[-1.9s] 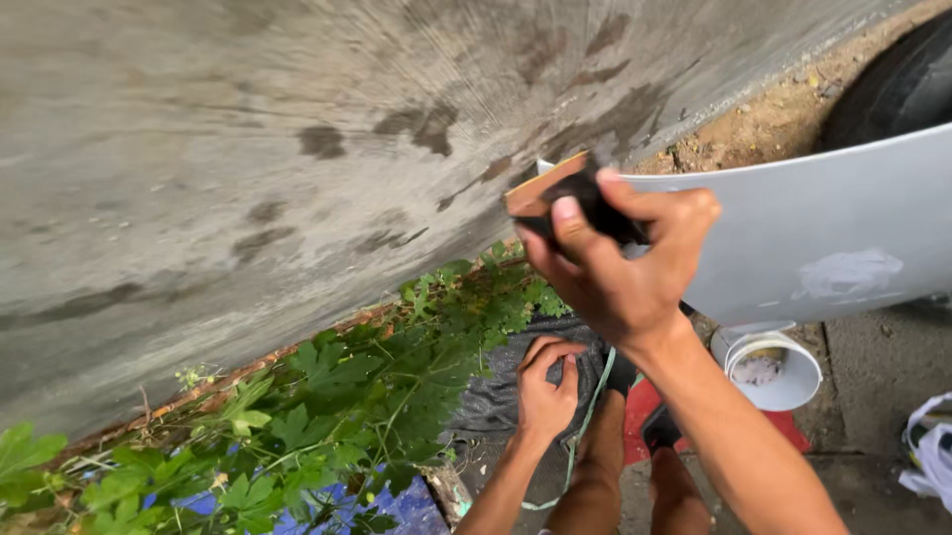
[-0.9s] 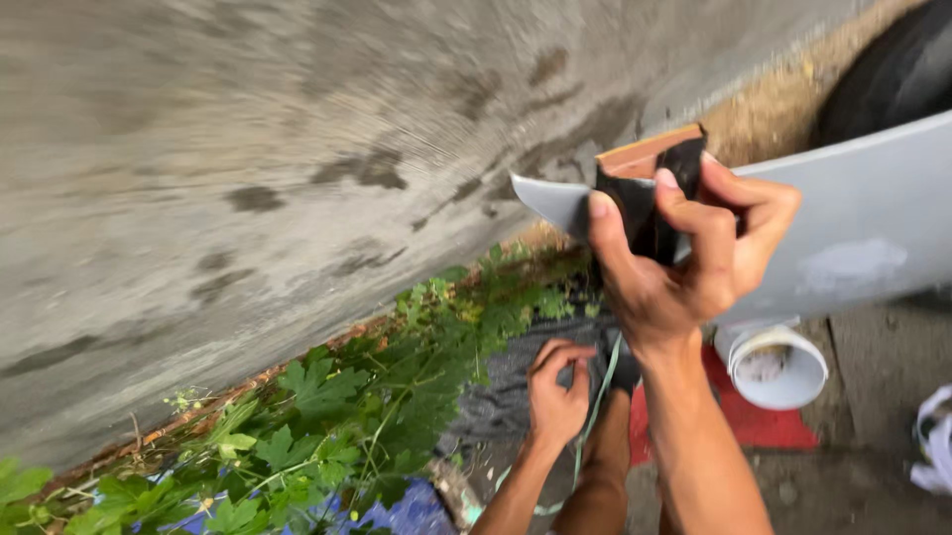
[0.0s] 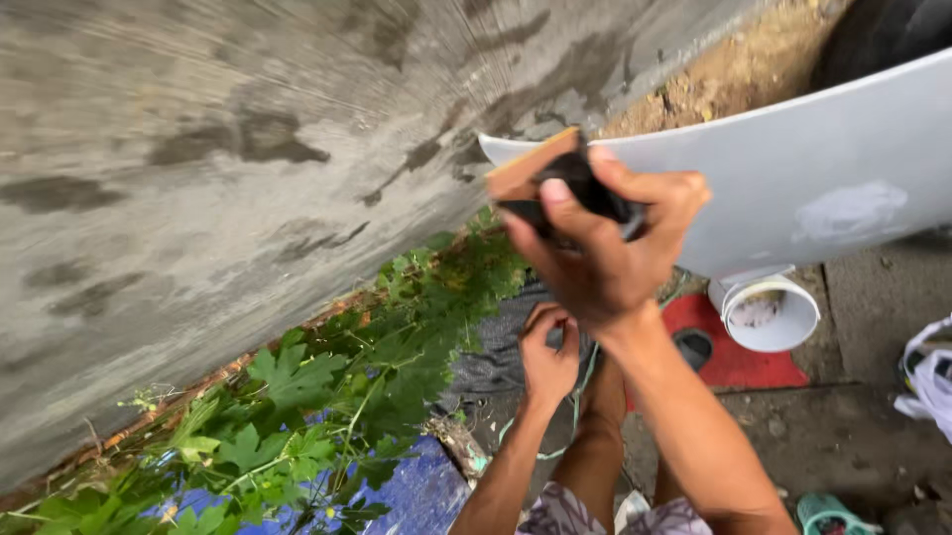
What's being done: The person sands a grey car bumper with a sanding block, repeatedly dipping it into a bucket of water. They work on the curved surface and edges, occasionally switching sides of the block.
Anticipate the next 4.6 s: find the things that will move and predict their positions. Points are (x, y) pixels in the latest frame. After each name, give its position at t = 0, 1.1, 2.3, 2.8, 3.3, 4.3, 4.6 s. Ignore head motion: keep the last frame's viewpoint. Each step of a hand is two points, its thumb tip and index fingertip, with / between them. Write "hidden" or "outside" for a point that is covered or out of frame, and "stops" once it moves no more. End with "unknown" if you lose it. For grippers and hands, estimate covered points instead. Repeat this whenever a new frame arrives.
sanding block with black sandpaper: (559, 184) (590, 190) (560, 182) (591, 140) (663, 131) (589, 183) (669, 182)
left hand: (569, 323)/(574, 314) (571, 329)/(574, 315) (428, 204)/(541, 194) (442, 215)/(529, 184) (440, 214)/(538, 178) (432, 220)/(529, 172) (444, 227)/(535, 179)
right hand: (529, 219)/(568, 202) (560, 206)/(607, 198) (574, 216)/(605, 187) (561, 210)/(572, 185) (570, 205)/(597, 171) (558, 231)/(586, 209) (606, 200)/(655, 176)

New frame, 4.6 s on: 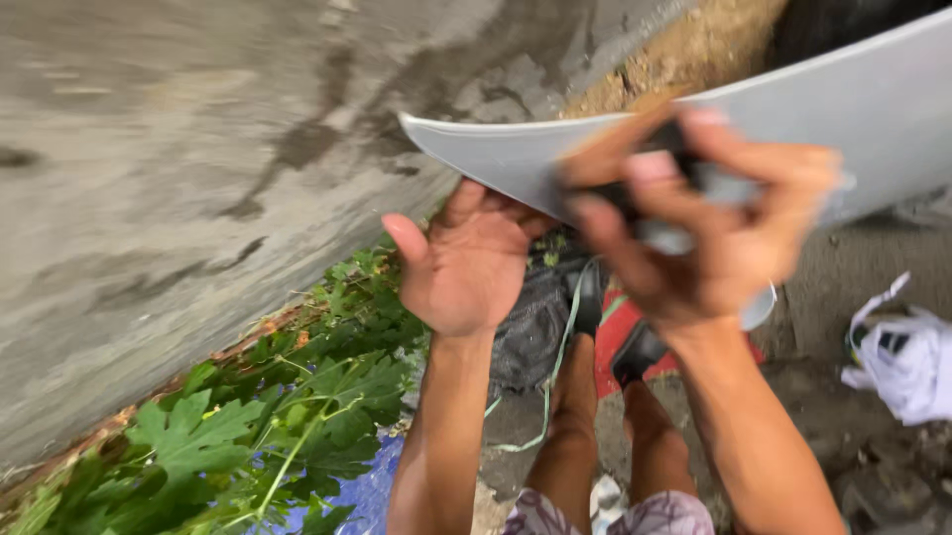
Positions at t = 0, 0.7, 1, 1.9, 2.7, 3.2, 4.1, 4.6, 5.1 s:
sanding block with black sandpaper: (640, 166) (636, 157) (592, 175) (567, 203) (780, 87) (617, 211) (777, 99) outside outside
left hand: (386, 225)/(487, 167) (431, 185)/(532, 99) (399, 143)/(533, 143) (422, 107)/(501, 152) (365, 93)/(445, 139) (349, 92)/(432, 145) (330, 105)/(416, 152) (303, 121)/(392, 160) (278, 110)/(363, 160)
right hand: (569, 189)/(624, 160) (643, 168)/(717, 153) (578, 203)/(628, 181) (573, 237)/(605, 222) (725, 139)/(797, 113) (598, 215)/(614, 190) (682, 109)/(787, 94) outside outside

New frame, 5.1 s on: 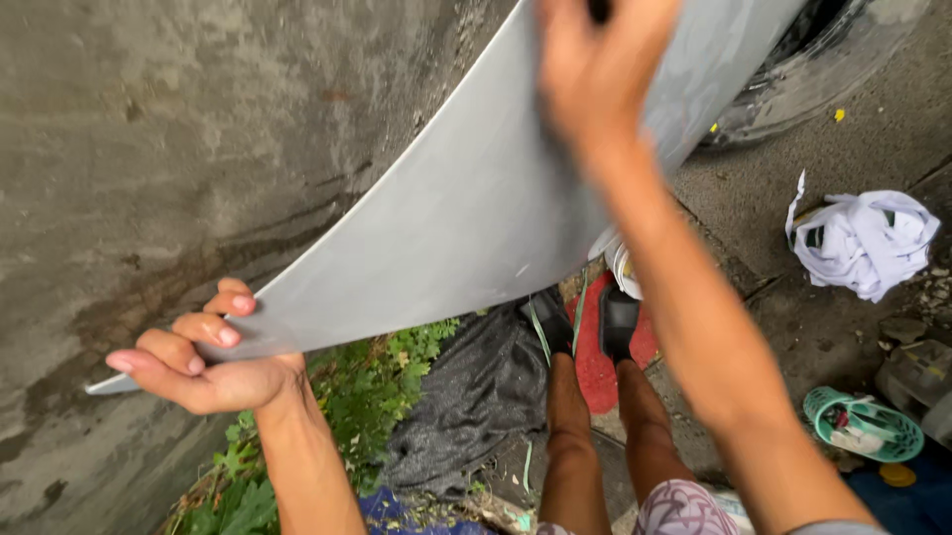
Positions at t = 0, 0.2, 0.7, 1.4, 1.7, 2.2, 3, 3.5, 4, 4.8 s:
sanding block with black sandpaper: (595, 9) (475, 145) (455, 160) (383, 309) (488, 186) (521, 259) (377, 327) (442, 280) (386, 243) (438, 188)
left hand: (105, 370)/(196, 361) (102, 373)/(191, 364) (105, 376)/(195, 364) (108, 357)/(194, 346) (121, 355)/(209, 339) (127, 345)/(207, 334) (71, 358)/(168, 349) (72, 361)/(174, 350) (97, 360)/(181, 349) (121, 357)/(200, 342)
right hand: (506, 39)/outside (439, 148)/(456, 103) (404, 175)/(430, 150) (369, 327)/(371, 306) (448, 189)/(471, 183) (493, 265)/(524, 256) (352, 348)/(383, 330) (420, 298)/(454, 283) (372, 280)/(398, 251) (410, 234)/(438, 209)

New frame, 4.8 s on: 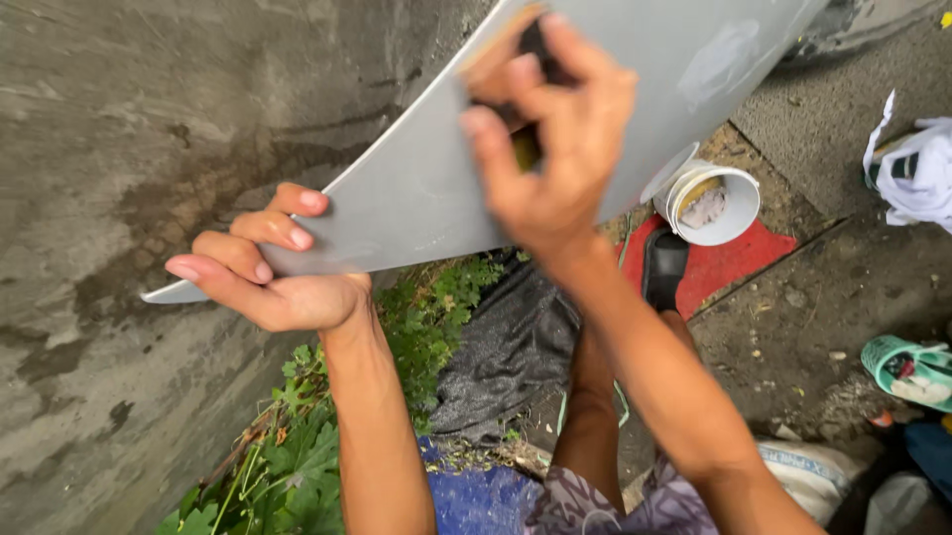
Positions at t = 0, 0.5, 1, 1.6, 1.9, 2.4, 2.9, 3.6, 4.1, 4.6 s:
sanding block with black sandpaper: (518, 74) (530, 61) (482, 65) (419, 70) (596, 21) (614, 35) (521, 75) (505, 71) stops
left hand: (168, 278)/(250, 265) (166, 280)/(246, 267) (153, 290)/(234, 275) (142, 285)/(224, 274) (140, 284)/(224, 275) (137, 285)/(225, 281) (127, 279)/(216, 277) (106, 273)/(192, 269) (90, 267)/(181, 269) (97, 269)/(188, 270)
right hand: (479, 138)/(519, 99) (496, 104)/(535, 70) unknown

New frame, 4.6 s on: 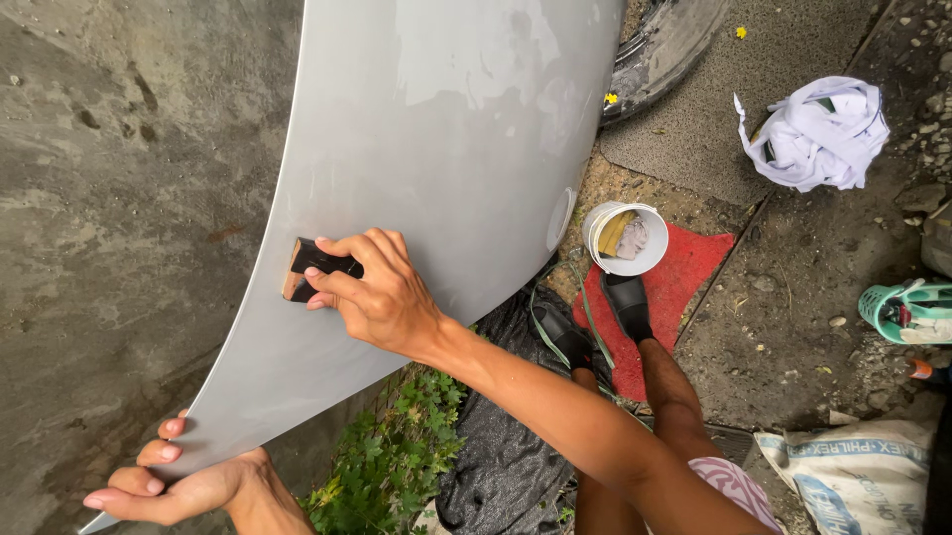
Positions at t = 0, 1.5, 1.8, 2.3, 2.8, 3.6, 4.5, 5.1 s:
sanding block with black sandpaper: (320, 272) (358, 185) (264, 347) (314, 353) (336, 370) (292, 386) (430, 316) (521, 291)
left hand: (83, 509)/(157, 482) (102, 510)/(172, 481) (115, 508)/(186, 478) (113, 506)/(184, 477) (122, 502)/(187, 470) (130, 494)/(193, 461) (91, 517)/(165, 483) (83, 519)/(155, 486)
right hand: (312, 303)/(312, 282) (331, 223)/(347, 193) (260, 355)/(256, 323) (301, 361)/(290, 332) (319, 389)/(308, 367) (314, 402)/(309, 375) (433, 329)/(455, 312) (491, 280)/(511, 275)

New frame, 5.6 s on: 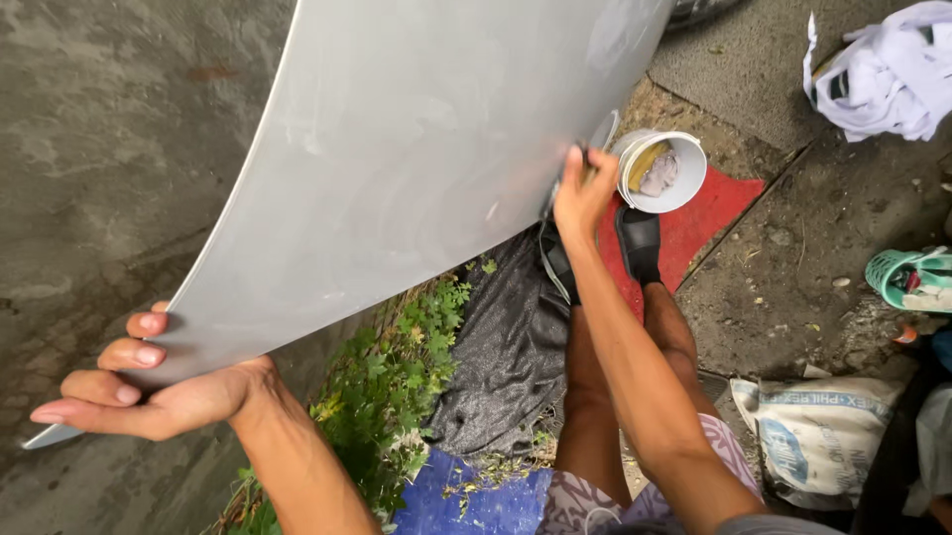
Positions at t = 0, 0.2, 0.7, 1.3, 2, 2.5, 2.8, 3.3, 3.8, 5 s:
sanding block with black sandpaper: (586, 158) (533, 196) (562, 165) (424, 32) (409, 66) (296, 174) (320, 254) (180, 298) (228, 332) (337, 277)
left hand: (34, 419)/(127, 387) (32, 420)/(133, 390) (44, 414)/(137, 384) (61, 411)/(150, 380) (93, 398)/(169, 365) (112, 373)/(182, 330) (84, 423)/(124, 292) (108, 448)/(150, 311) (135, 425)/(170, 312) (118, 364)/(190, 325)
right hand: (558, 149)/(579, 152) (526, 178)/(551, 169) (533, 138)/(558, 130) (415, 93)/(441, 62) (356, 132)/(372, 102) (314, 233)/(313, 208) (296, 295)/(288, 276) (211, 335)/(188, 319) (241, 344)/(218, 332) (360, 285)/(362, 263)

